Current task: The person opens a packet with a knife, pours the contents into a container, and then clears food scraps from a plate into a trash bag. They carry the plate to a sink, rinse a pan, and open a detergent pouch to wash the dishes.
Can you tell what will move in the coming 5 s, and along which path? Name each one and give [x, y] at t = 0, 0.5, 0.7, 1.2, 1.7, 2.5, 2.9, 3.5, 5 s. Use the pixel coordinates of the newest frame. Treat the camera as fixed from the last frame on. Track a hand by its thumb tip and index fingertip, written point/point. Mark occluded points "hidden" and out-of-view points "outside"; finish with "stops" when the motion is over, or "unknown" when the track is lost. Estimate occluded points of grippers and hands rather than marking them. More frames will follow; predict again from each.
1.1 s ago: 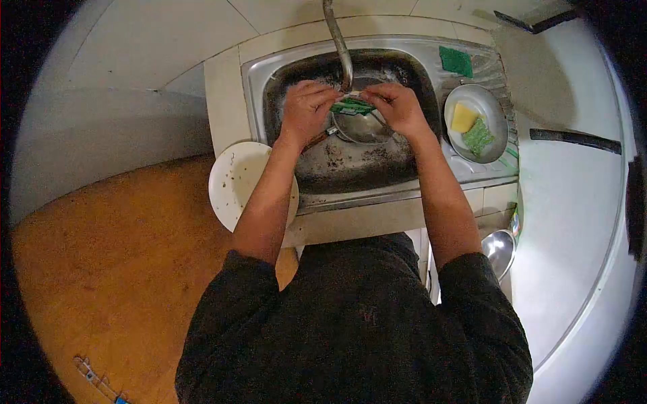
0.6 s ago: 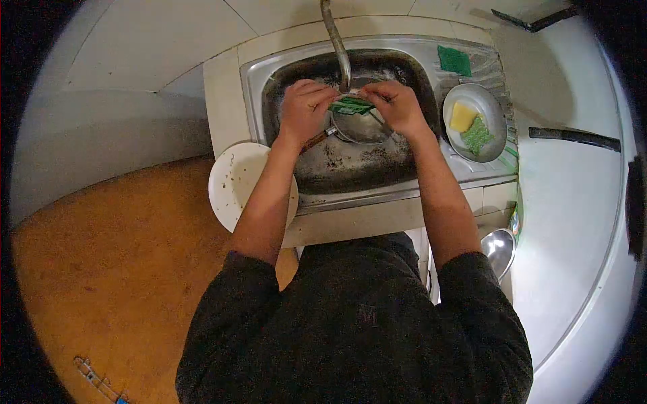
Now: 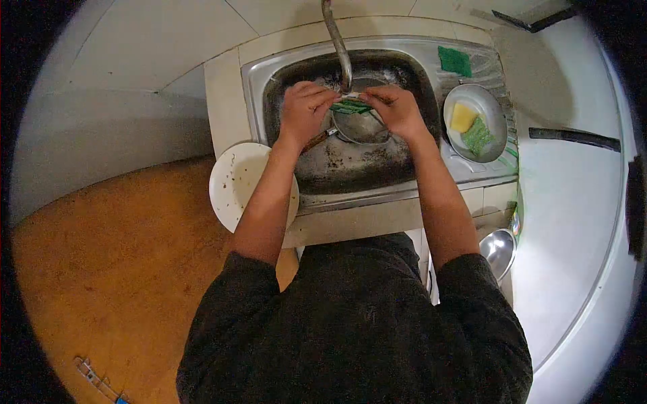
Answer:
green detergent pouch: [350, 104] [350, 104] [350, 104] [350, 105] [360, 111] [432, 134] [446, 140] [433, 134] [487, 113]
left hand: [333, 99]/[334, 96] [332, 100]/[334, 97] [333, 101]/[336, 98] [333, 98]/[333, 94] [345, 118]/[340, 105] [394, 135]/[390, 134] [406, 138]/[400, 141] [397, 134]/[394, 131] [467, 101]/[467, 90]
right hand: [365, 100]/[365, 93] [366, 102]/[365, 96] [367, 101]/[365, 96] [365, 100]/[364, 94] [375, 104]/[374, 99] [463, 128]/[460, 120] [476, 130]/[472, 121] [461, 137]/[458, 130] [508, 137]/[495, 132]

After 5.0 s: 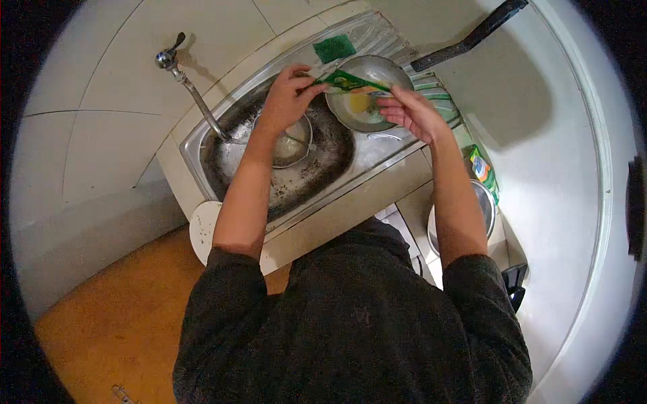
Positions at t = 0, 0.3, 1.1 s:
left hand: [321, 87]/[319, 76] [330, 82]/[321, 79] [344, 85]/[333, 73]

